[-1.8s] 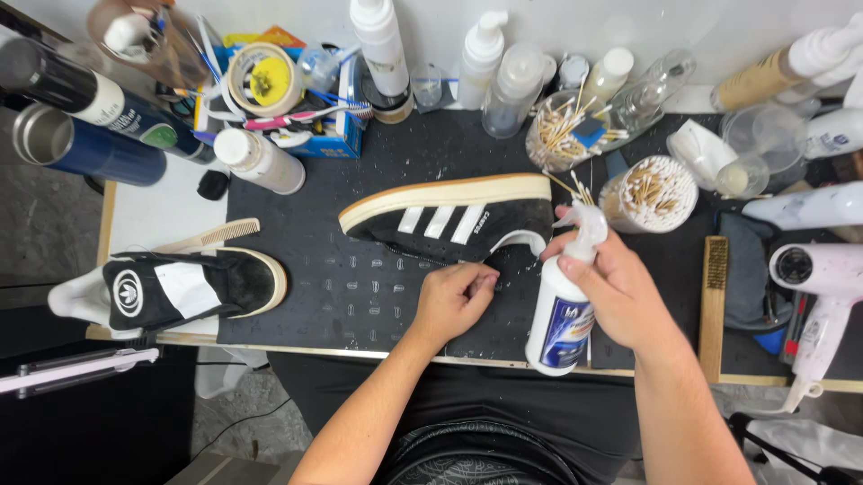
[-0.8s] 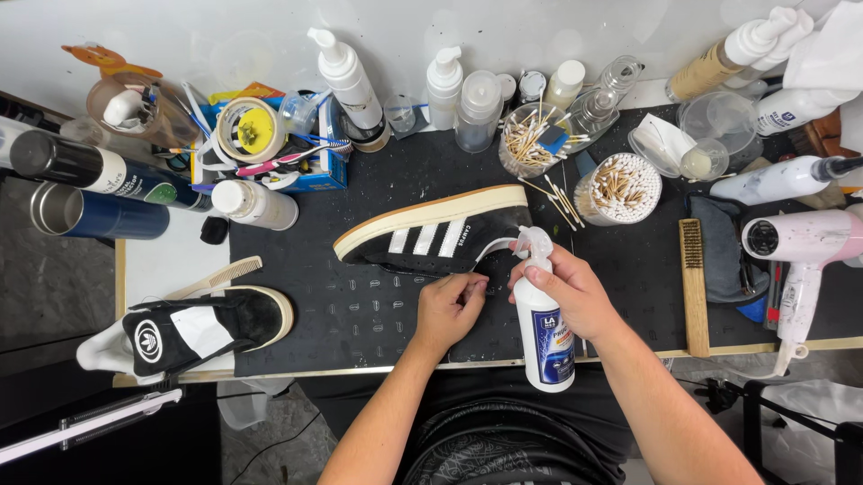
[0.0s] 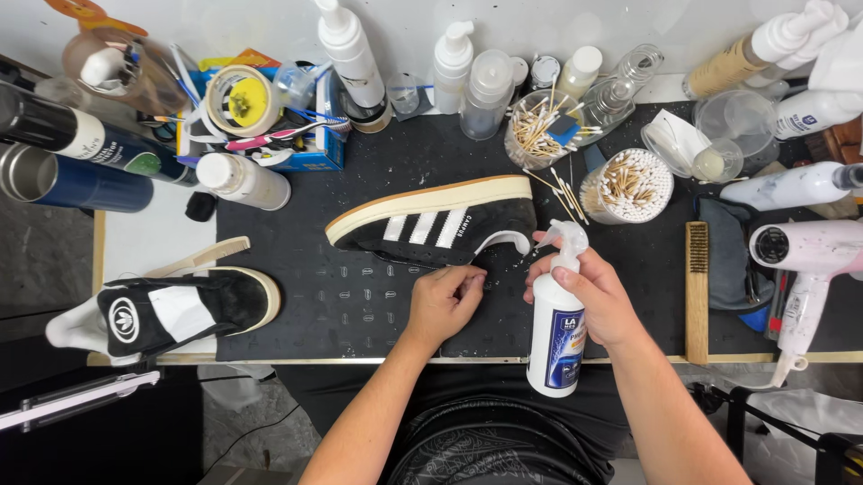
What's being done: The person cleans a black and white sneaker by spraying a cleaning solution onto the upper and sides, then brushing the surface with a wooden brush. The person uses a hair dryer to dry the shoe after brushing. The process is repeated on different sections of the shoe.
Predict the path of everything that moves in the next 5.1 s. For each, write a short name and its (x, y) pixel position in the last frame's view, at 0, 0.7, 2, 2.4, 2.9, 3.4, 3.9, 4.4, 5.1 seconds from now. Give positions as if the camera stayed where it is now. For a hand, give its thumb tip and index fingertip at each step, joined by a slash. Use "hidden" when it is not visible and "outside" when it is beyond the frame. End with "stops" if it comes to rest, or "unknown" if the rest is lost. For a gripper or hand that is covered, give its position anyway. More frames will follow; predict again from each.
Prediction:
white spray bottle with blue label: (560, 317) (559, 329) (573, 309) (574, 308) (577, 309) (575, 313) (593, 334) (594, 323) (612, 321)
right hand: (557, 271)/(539, 239) (557, 287)/(538, 254) (555, 266)/(541, 240) (557, 266)/(542, 236) (558, 264)/(540, 242) (556, 276)/(539, 252) (569, 299)/(551, 269) (549, 302)/(538, 271) (570, 293)/(552, 273)

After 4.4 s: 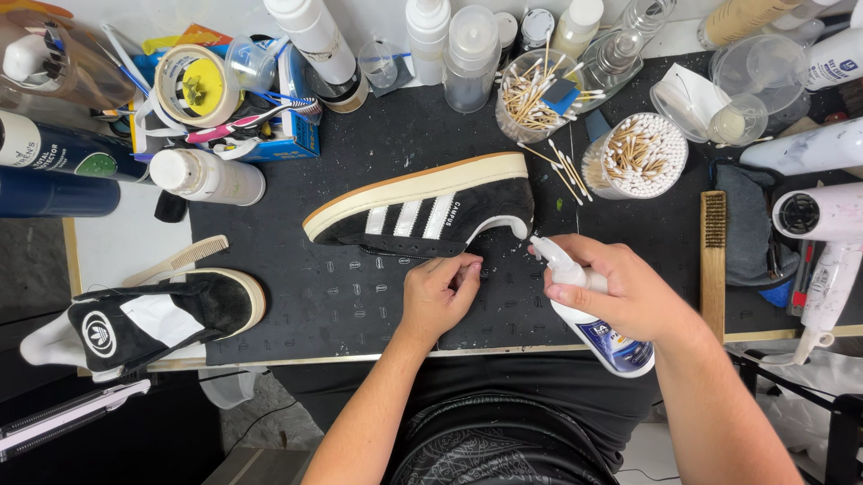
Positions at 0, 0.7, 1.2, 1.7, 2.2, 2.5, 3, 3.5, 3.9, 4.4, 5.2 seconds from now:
white spray bottle with blue label: (599, 313) (618, 308) (622, 297) (599, 285) (575, 300) (581, 295) (586, 294) (586, 293) (583, 294) (584, 309) (575, 314)
left hand: (476, 267)/(477, 259) (474, 265)/(476, 260) (474, 266)/(475, 259) (482, 284)/(485, 280) (483, 283)/(481, 277) (481, 280)/(481, 273) stops
right hand: (549, 292)/(536, 257) (572, 279)/(552, 256) (582, 267)/(562, 242) (587, 234)/(556, 213) (587, 248)/(535, 229) (602, 244)/(542, 223) (610, 239)/(549, 220) (612, 245)/(548, 221) (612, 241)/(552, 219) (601, 263)/(549, 239) (579, 277)/(530, 250)

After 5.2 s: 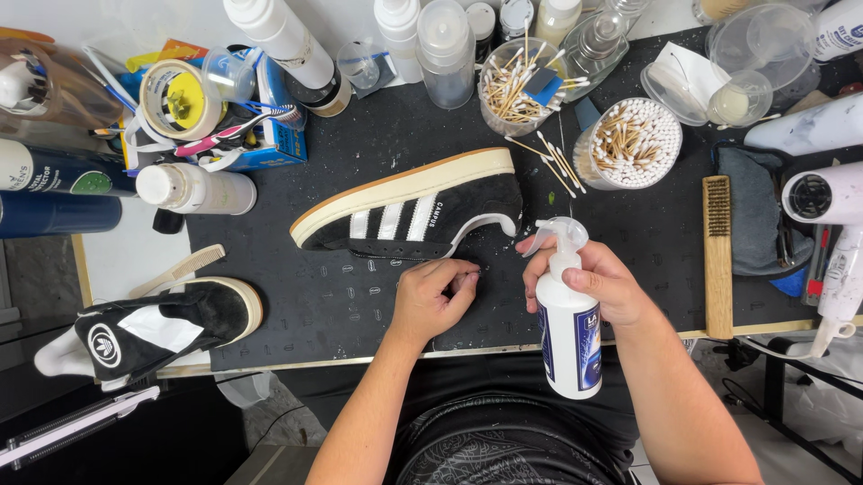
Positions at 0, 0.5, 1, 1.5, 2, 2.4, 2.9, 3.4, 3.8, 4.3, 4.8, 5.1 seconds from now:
white spray bottle with blue label: (569, 314) (579, 309) (578, 328) (577, 327) (578, 296) (581, 291) (586, 306) (575, 311) (573, 317) (567, 317) (556, 312) (537, 307)
right hand: (571, 275)/(524, 249) (580, 260)/(543, 236) (569, 281)/(534, 262) (566, 275)/(532, 257) (587, 236)/(542, 223) (596, 231)/(546, 218) (594, 253)/(547, 233) (575, 264)/(541, 239) (555, 281)/(530, 247) (544, 282)/(522, 254) (542, 277)/(522, 249) (517, 278)/(500, 237)

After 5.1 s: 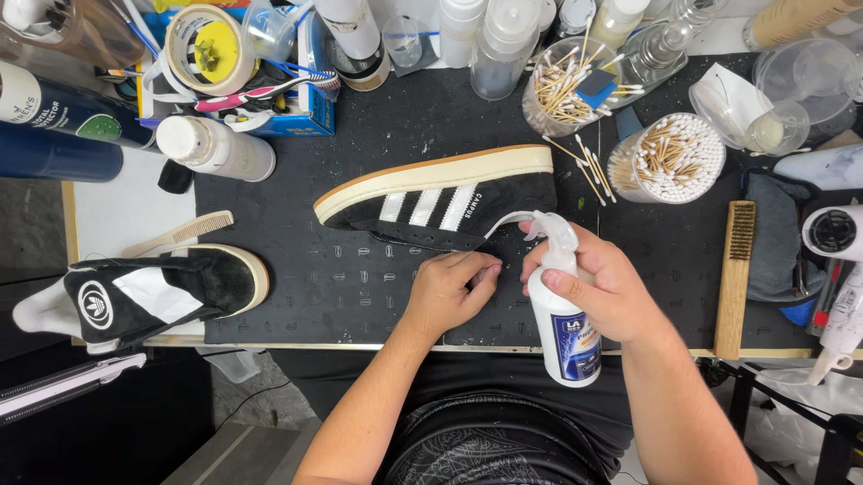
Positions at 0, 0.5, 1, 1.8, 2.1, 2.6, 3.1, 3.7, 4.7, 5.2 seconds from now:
white spray bottle with blue label: (564, 307) (554, 314) (564, 327) (600, 315) (593, 302) (530, 309) (465, 315) (488, 332) (572, 315) (554, 301)
left hand: (497, 270)/(495, 263) (497, 271)/(496, 266) (498, 272)/(497, 265) (497, 271)/(497, 265) (497, 270)/(497, 266) (486, 270)/(489, 261) (360, 253)/(325, 234) (368, 235)/(317, 199) (364, 234)/(312, 193) (365, 234)/(299, 195)
right hand: (548, 275)/(529, 233) (524, 286)/(504, 252) (531, 306)/(514, 266) (587, 273)/(570, 243) (586, 258)/(567, 227) (502, 288)/(491, 243) (416, 314)/(418, 254) (435, 326)/(441, 269) (543, 276)/(532, 242) (520, 272)/(507, 235)

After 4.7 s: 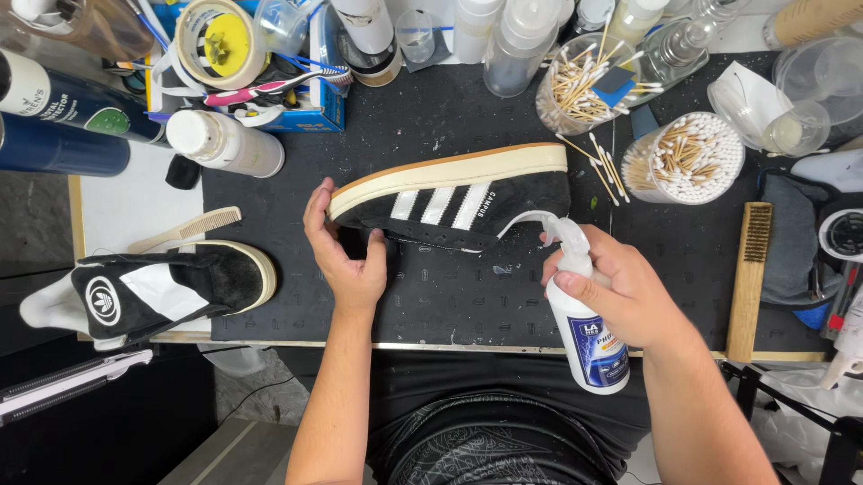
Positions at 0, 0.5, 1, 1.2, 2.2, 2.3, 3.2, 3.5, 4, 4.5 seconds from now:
white spray bottle with blue label: (585, 317) (567, 303) (657, 282) (760, 255) (796, 217) stops
wooden brush: (748, 280) (748, 280) (748, 280) (748, 280) (748, 280) (748, 280) (658, 256) (608, 206) (543, 234) (511, 247)
left hand: (374, 233)/(324, 191) (375, 233)/(311, 193) (375, 238)/(325, 192) (376, 234)/(343, 183) (379, 229)/(347, 181) (405, 232)/(380, 168) (407, 245)/(407, 174) stops
right hand: (557, 277)/(545, 243) (534, 273)/(520, 236) (646, 275)/(680, 182) (747, 246)/(861, 198) (743, 259)/(848, 229) (730, 290)/(797, 276) (644, 293)/(649, 266) (605, 243)/(622, 198) (545, 274)/(565, 218) (517, 286)/(531, 231)

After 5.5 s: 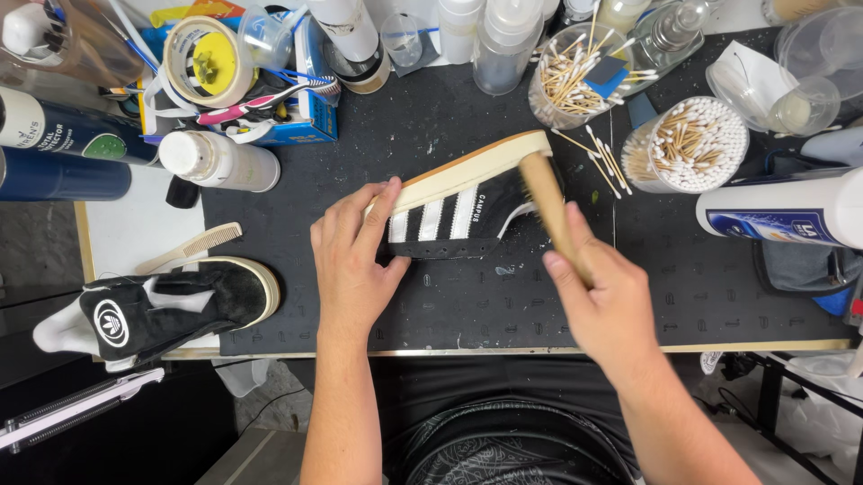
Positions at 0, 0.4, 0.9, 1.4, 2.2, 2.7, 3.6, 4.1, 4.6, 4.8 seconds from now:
wooden brush: (557, 216) (572, 216) (472, 271) (394, 292) (471, 296) (705, 276) (688, 269) stops
pale pink hair dryer: hidden hidden hidden hidden hidden hidden outside (839, 323) (657, 266) (617, 230)
left hand: (405, 255)/(398, 182) (403, 260)/(398, 183) (394, 267)/(354, 186) (383, 271)/(334, 199) (388, 274)/(336, 205) (448, 287)/(443, 265) (414, 270)/(402, 243) (375, 261)/(343, 201) (383, 259)/(335, 214) (371, 251)/(329, 216)
right hand: (551, 257)/(571, 206) (572, 258)/(585, 200) (479, 302)/(488, 248) (415, 317)/(410, 270) (483, 318)/(491, 275) (688, 292)/(714, 261) outside (789, 382)/(797, 370) (632, 312)/(677, 261) (614, 281)/(617, 238)

